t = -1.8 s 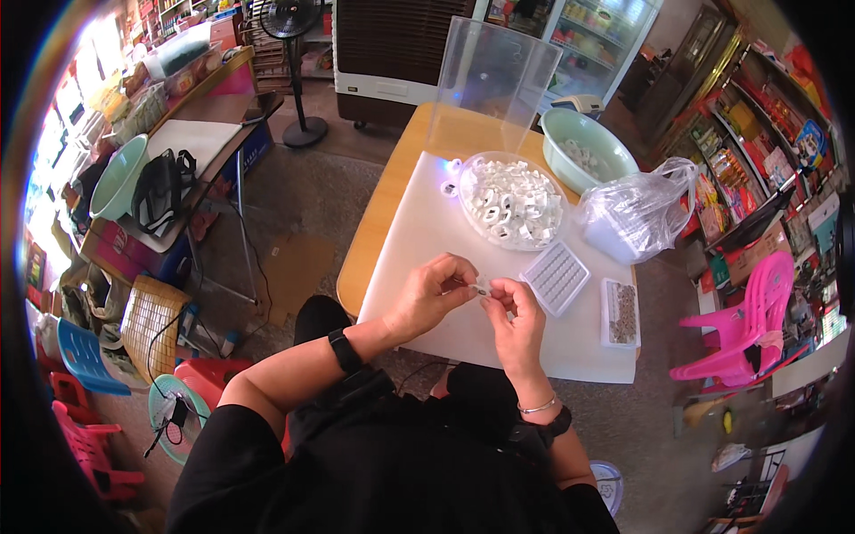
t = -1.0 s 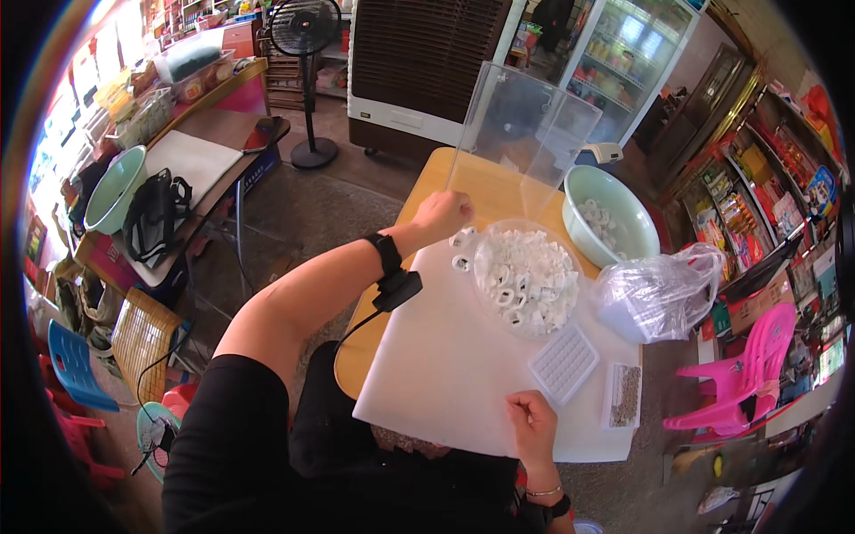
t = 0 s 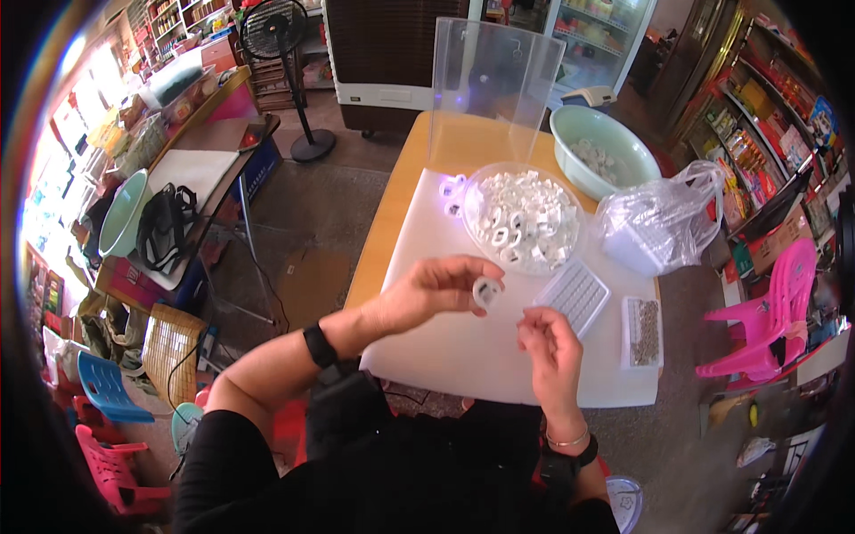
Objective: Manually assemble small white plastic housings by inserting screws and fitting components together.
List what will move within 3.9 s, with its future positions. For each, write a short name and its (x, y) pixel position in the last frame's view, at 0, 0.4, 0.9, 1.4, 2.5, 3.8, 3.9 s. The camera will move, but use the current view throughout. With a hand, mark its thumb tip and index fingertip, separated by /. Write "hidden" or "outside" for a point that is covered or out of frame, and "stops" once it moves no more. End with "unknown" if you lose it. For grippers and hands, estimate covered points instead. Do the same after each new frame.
round white plastic housing: (488, 291) (503, 334) (511, 346) (505, 339) (492, 333) stops
white gridded plastic tray: (572, 299) (572, 299) (572, 299) (572, 299) (570, 295) (634, 308) (634, 307)
left hand: (476, 302)/(499, 277) (496, 343)/(511, 321) (496, 342)/(513, 335) (493, 331)/(516, 332) (481, 324)/(495, 325) stops
right hand: (523, 329)/(523, 322) (513, 340)/(515, 325) (527, 349)/(524, 337) (539, 330)/(539, 318) (560, 337)/(564, 323) (647, 343)/(650, 331) (642, 342)/(645, 328)

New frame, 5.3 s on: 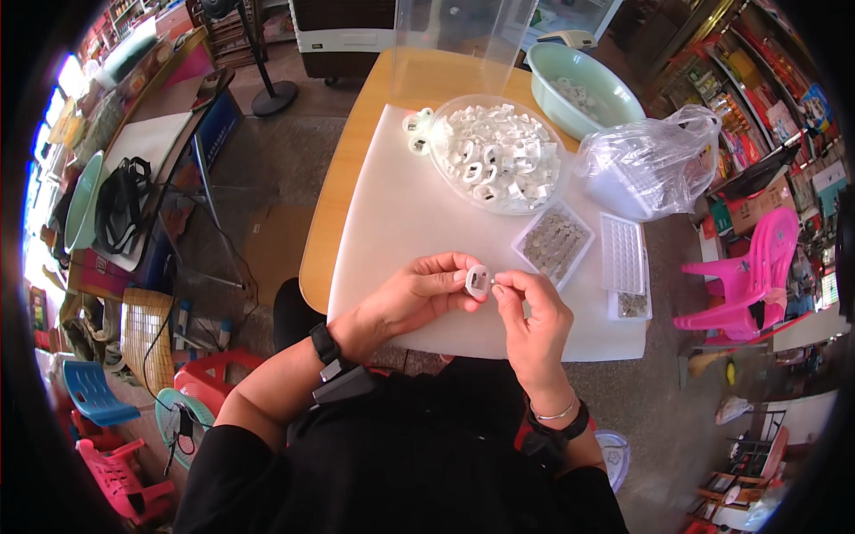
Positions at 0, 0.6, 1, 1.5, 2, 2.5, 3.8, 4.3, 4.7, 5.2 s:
round white plastic housing: (478, 280) (481, 289) (482, 295) (482, 297) (485, 304) (476, 284) hidden (481, 286) stops
tiny silver metal piece: (493, 280) (485, 288) (485, 296) (484, 298) hidden hidden hidden hidden hidden hidden
left hand: (462, 270)/(480, 271) (469, 282)/(487, 278) (469, 288)/(487, 283) (470, 290)/(487, 286) (473, 295)/(489, 292) (462, 274)/(479, 274) unknown
right hand: (501, 289)/(502, 277) (497, 291)/(499, 288) (490, 301)/(497, 297) (490, 302)/(499, 300) (493, 298)/(498, 292) (575, 264)/(579, 260) (562, 274)/(564, 268) (500, 288)/(503, 278) (498, 294)/(496, 281) (498, 293)/(493, 287)

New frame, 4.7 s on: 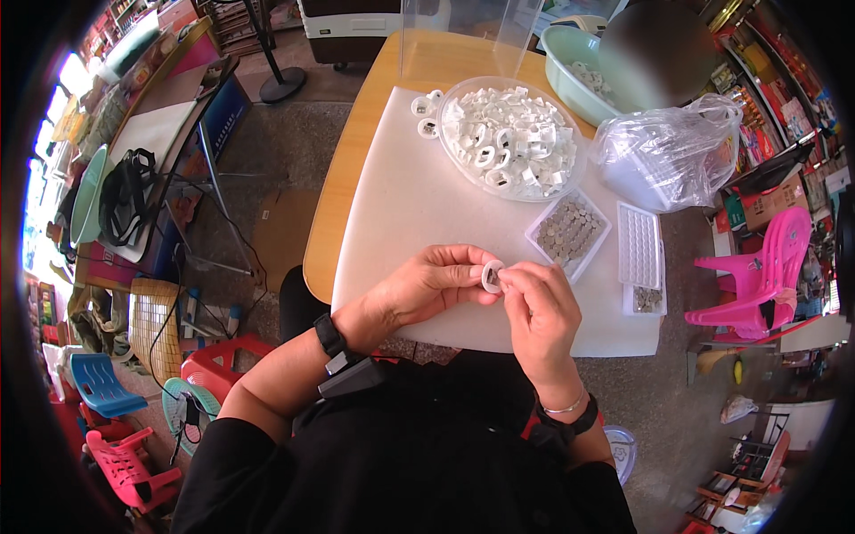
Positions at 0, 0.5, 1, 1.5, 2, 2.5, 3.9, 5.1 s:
left hand: (479, 266)/(497, 266) (481, 271)/(497, 267) (483, 273)/(498, 271) (486, 282)/(499, 279) (479, 274)/(495, 270) (475, 271)/(492, 269) (484, 272)/(495, 261) (479, 260)/(492, 250)
right hand: (510, 285)/(508, 273) (510, 285)/(505, 279) (510, 283)/(511, 278) (506, 279)/(510, 275) (501, 279)/(502, 271) (496, 280)/(500, 268) (490, 292)/(505, 270) (550, 157)/(551, 153)

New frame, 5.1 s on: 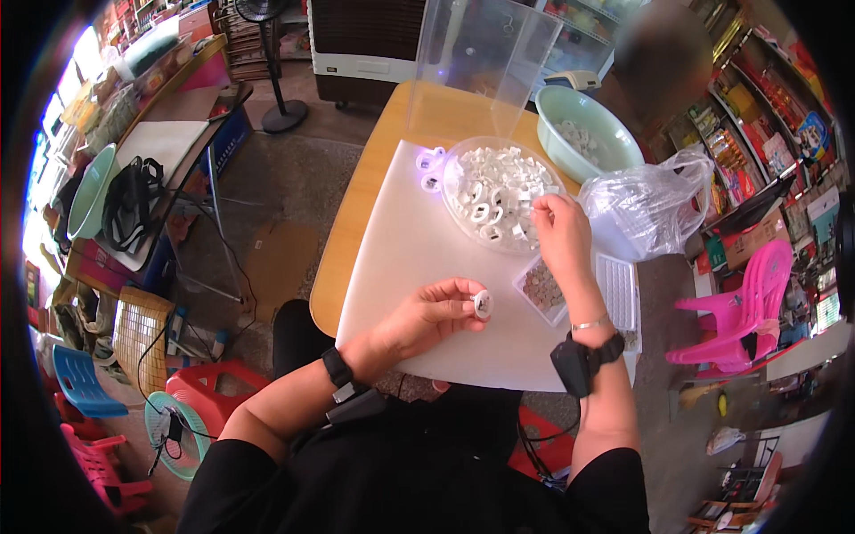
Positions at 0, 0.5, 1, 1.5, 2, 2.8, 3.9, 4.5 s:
round white plastic housing: (482, 304) (488, 307) (485, 306) (473, 286) (475, 292) (480, 307) (481, 312) (485, 320)
small white plastic cover: hidden hidden (519, 207) (483, 316) (481, 315) (491, 316) (487, 320) (491, 324)
left hand: (471, 304)/(483, 295) (477, 306)/(491, 298) (474, 301)/(486, 296) (460, 286)/(473, 277) (462, 292)/(474, 282) (465, 309)/(478, 295) (465, 301)/(488, 298) (466, 309)/(489, 305)
right hand: (537, 212)/(537, 209) (515, 164)/(517, 166) (523, 193)/(520, 197) (495, 318)/(491, 308) (496, 321)/(490, 311) (499, 323)/(499, 313) (497, 331)/(496, 321) (497, 333)/(501, 321)

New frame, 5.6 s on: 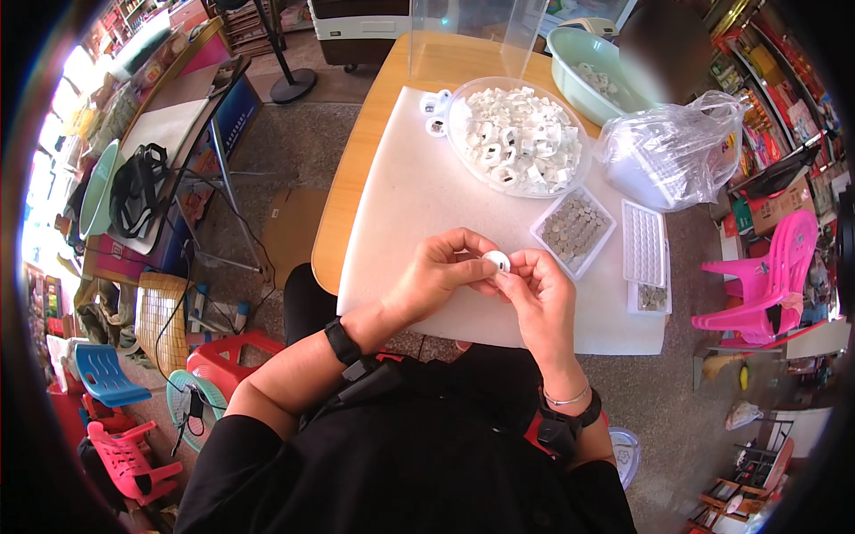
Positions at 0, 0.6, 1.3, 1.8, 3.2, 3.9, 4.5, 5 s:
round white plastic housing: (497, 262) (500, 261) (506, 262) (504, 259) (497, 259) (618, 99) hidden hidden
round white plastic housing: (444, 96) (444, 96) (444, 96) (444, 96) (444, 96) (444, 96) (449, 102) (427, 72)
left hand: (490, 264)/(494, 256) (493, 267)/(499, 256) (495, 268)/(499, 253) (495, 265)/(498, 251) (488, 258)/(495, 257) (405, 114)/(411, 115) (441, 107)/(437, 104) (424, 68)/(431, 69)
right hand: (500, 271)/(508, 263) (506, 269)/(511, 266) (513, 270)/(520, 269) (511, 264)/(517, 267) (508, 263)/(509, 264) (633, 100)/(634, 102) (626, 110)/(623, 113) (560, 81)/(558, 81)

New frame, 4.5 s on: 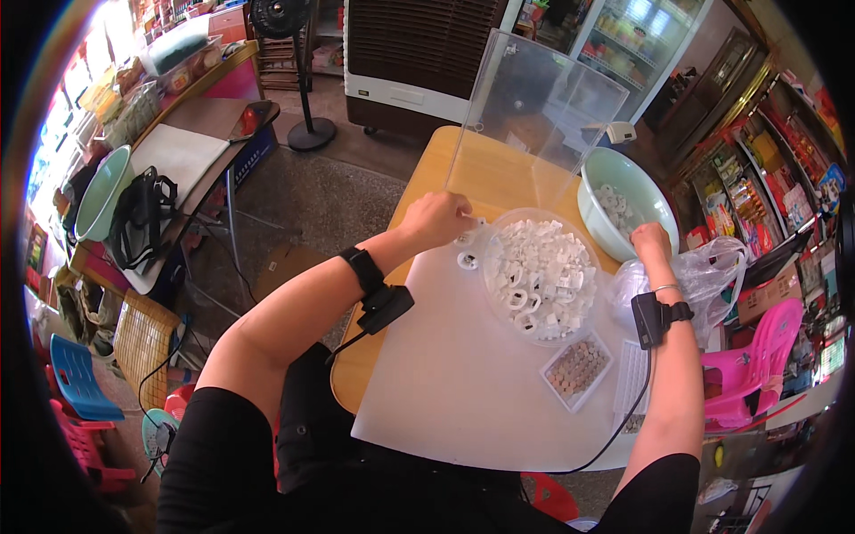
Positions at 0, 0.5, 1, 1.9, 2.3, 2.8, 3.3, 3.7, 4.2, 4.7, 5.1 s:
round white plastic housing: (477, 222) (466, 198) (495, 365) (507, 377) (505, 372) stops
left hand: (469, 226)/(463, 219) (465, 193)/(469, 192) (489, 366)/(499, 353) (497, 384)/(502, 371) (491, 375)/(502, 362) (491, 372)/(500, 363) (491, 372)/(501, 366) (482, 372)/(491, 369) (490, 374)/(501, 365) stops
right hand: (637, 236)/(634, 238) (595, 236)/(593, 235) (507, 381)/(507, 368) (515, 379)/(507, 378) (514, 377)/(510, 377) (505, 380)/(506, 378) (504, 380)/(509, 377) (494, 384)/(504, 378) (504, 379)/(509, 376) (501, 383)/(506, 383) (500, 383)/(508, 383)

